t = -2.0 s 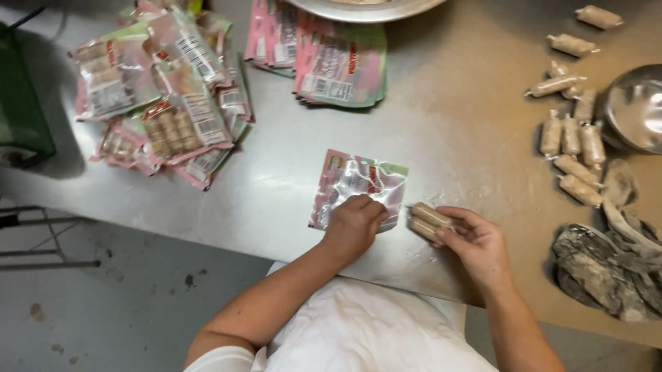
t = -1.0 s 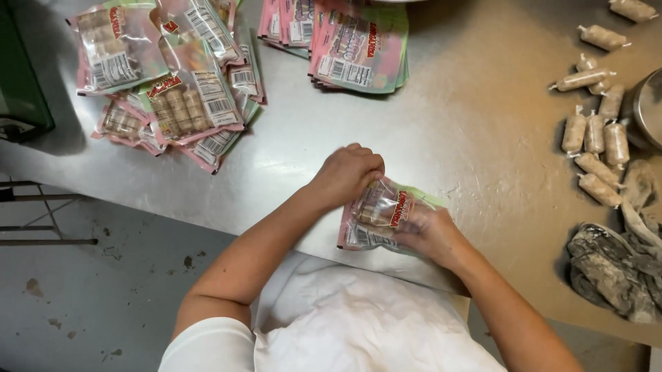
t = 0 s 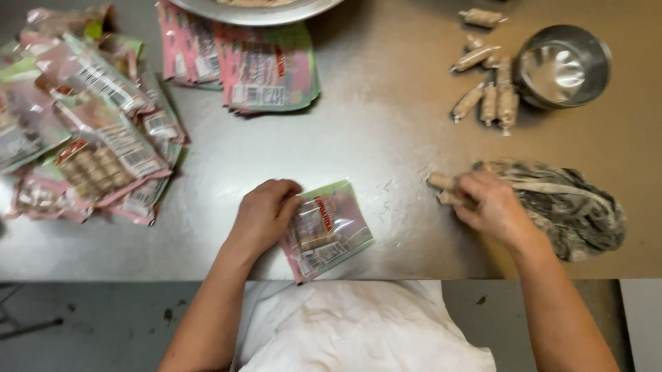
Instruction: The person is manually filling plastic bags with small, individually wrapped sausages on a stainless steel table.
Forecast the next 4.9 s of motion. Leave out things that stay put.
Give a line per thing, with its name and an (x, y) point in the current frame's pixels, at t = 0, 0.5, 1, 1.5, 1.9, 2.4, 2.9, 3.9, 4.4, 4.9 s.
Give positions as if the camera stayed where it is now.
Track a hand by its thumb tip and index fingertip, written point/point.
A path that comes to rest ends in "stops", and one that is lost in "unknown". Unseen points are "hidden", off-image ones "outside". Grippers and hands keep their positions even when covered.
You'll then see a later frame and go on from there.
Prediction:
pink and green plastic bag: (325, 229) (322, 229) (319, 230) (316, 233) (315, 235) (305, 236) (295, 233) (295, 220) (168, 167) (2, 107)
pair of wrapped sausages: (449, 189) (338, 210) (325, 212) hidden hidden hidden hidden hidden hidden hidden
wrapped sausage: (468, 101) (468, 101) (468, 101) (468, 101) (392, 170) (313, 201) hidden hidden hidden hidden
left hand: (301, 196)/(300, 189) (294, 198)/(298, 197) (299, 200)/(300, 203) (295, 203)/(294, 207) (288, 228)/(284, 221) (277, 211)/(275, 211) (283, 195)/(281, 198) (273, 241)/(271, 230) (115, 179)/(123, 148) outside/(17, 64)
right hand: (456, 210)/(461, 199) (352, 218)/(361, 207) (364, 192)/(364, 178) (414, 137)/(415, 126) (406, 168)/(395, 157) (325, 199)/(322, 184) (312, 216)/(303, 178) (333, 266)/(330, 199) (339, 218)/(336, 199) (367, 195)/(362, 192)

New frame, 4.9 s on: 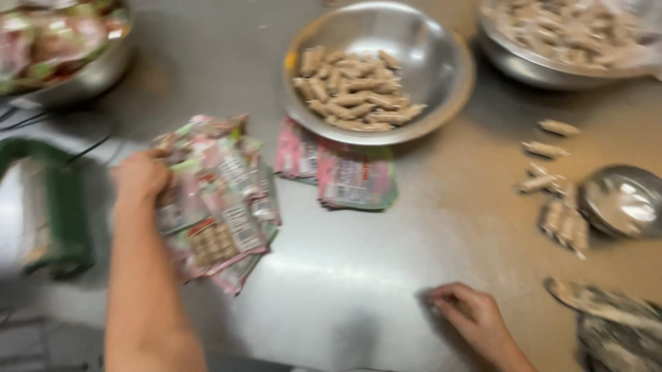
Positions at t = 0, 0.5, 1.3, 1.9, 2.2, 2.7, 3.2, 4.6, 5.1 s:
pink and green plastic bag: (150, 186) (156, 159) (156, 159) (156, 159) (156, 159) hidden hidden hidden hidden
pink and green plastic bag: (356, 178) (350, 173) (379, 308) (380, 311) (392, 333) stops
pair of wrapped sausages: (540, 181) (523, 180) (466, 320) (427, 325) (419, 341) (389, 341) (379, 340) hidden hidden
pair of wrapped sausages: (560, 220) (560, 220) (560, 220) (560, 220) (560, 220) (560, 220) (559, 212) (438, 364) (417, 322)
left hand: (155, 174)/(170, 157) (339, 201)/(345, 189) (411, 342)/(402, 324) (414, 338)/(407, 337) (423, 346)/(428, 340) (396, 297)/(391, 298) (375, 297)/(372, 301) stops
right hand: (436, 303)/(431, 299) (533, 183)/(522, 164) (467, 325)/(462, 302) (435, 332)/(433, 308) (416, 362)/(405, 338) (396, 367)/(387, 359) (544, 212)/(566, 199) (445, 369)/(442, 368) (425, 337)/(423, 312)

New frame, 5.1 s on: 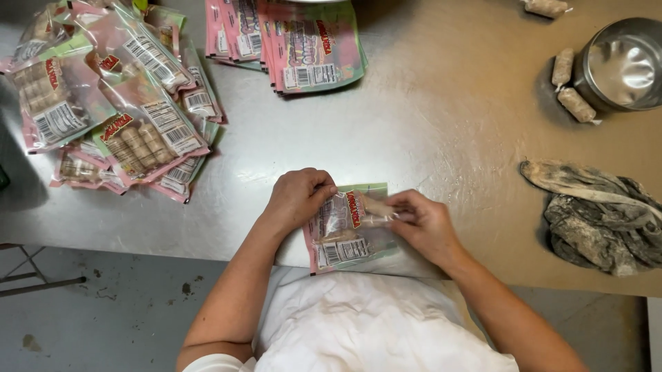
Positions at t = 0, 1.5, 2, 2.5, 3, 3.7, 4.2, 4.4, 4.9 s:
pink and green plastic bag: (350, 228) (347, 234) (346, 231) (340, 233) (297, 237) (35, 18) (29, 16) stops
wrapped sausage: (576, 104) (438, 202) (365, 200) hidden hidden hidden hidden hidden hidden
stack of empty pink and green bags: (290, 43) (290, 43) (290, 43) (290, 43) (290, 43) (290, 43) (278, 37) (276, 33) (303, 58)
left hand: (334, 188)/(331, 192) (333, 212)/(312, 216) (324, 197)/(322, 198) (326, 206)/(321, 184) (276, 234)/(280, 221) (93, 3)/outside (270, 30)/(234, 31) (270, 48)/(254, 37) outside
right hand: (387, 227)/(387, 203) (449, 211)/(451, 206) (381, 191)/(381, 175) (364, 255)/(366, 179) (370, 247)/(366, 226) (386, 130)/(383, 124) (318, 60)/(333, 40) (331, 40)/(333, 30) outside

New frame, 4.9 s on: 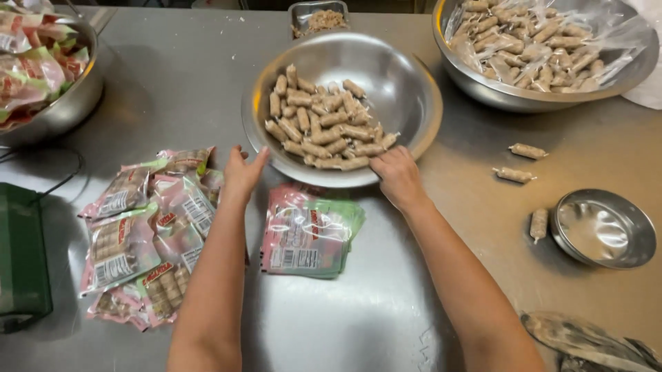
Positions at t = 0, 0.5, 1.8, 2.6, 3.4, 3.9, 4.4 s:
large steel bowl: (342, 109) (381, 122) (370, 137) (380, 142) (379, 138) (393, 142) (380, 132)
heap of wrapped sausages: (325, 124) (367, 142) (400, 181) (415, 182) (452, 217) (462, 241) (480, 263)
left hand: (267, 148)/(238, 148) (308, 138)/(298, 123) (301, 171)/(287, 162) (305, 183)/(295, 168) (307, 179)/(294, 169) (311, 178)/(297, 173) (309, 169)/(294, 161)
right hand: (377, 160)/(374, 168) (427, 242)/(428, 199) (467, 235)/(449, 217) (362, 201)/(366, 190) (410, 135)/(434, 121) (418, 205)/(423, 192) (434, 175)/(432, 163)

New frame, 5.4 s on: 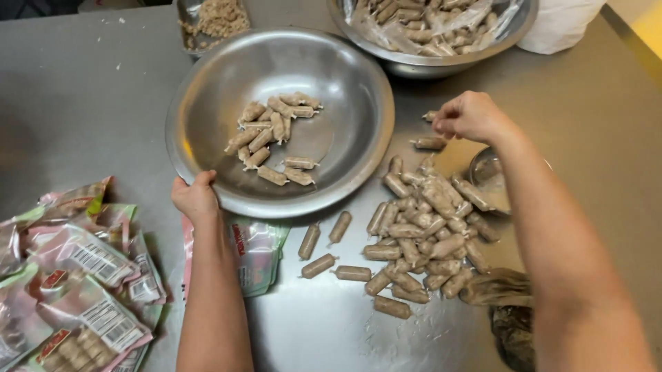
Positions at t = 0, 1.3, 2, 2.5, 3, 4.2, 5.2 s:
stack of empty pink and green bags: (243, 254) (235, 230) (256, 238) stops
heap of wrapped sausages: (424, 236) (422, 235) (416, 255) stops
wrapped sausage: (473, 192) (473, 192) (500, 177) hidden hidden hidden hidden
pink and green plastic bag: hidden (251, 229) (286, 234) (287, 238) outside outside outside
pair of wrapped sausages: hidden hidden hidden hidden (416, 261) outside outside
left hand: (213, 175)/(196, 175) (257, 267)/(257, 244) (312, 265)/(305, 244) (274, 244)/(277, 241) outside outside (296, 350)/(297, 348)
right hand: (437, 128)/(434, 127) (329, 269)/(319, 257) (508, 182)/(506, 169) (411, 268)/(397, 266) (412, 285)/(405, 256) outside/(347, 360) outside

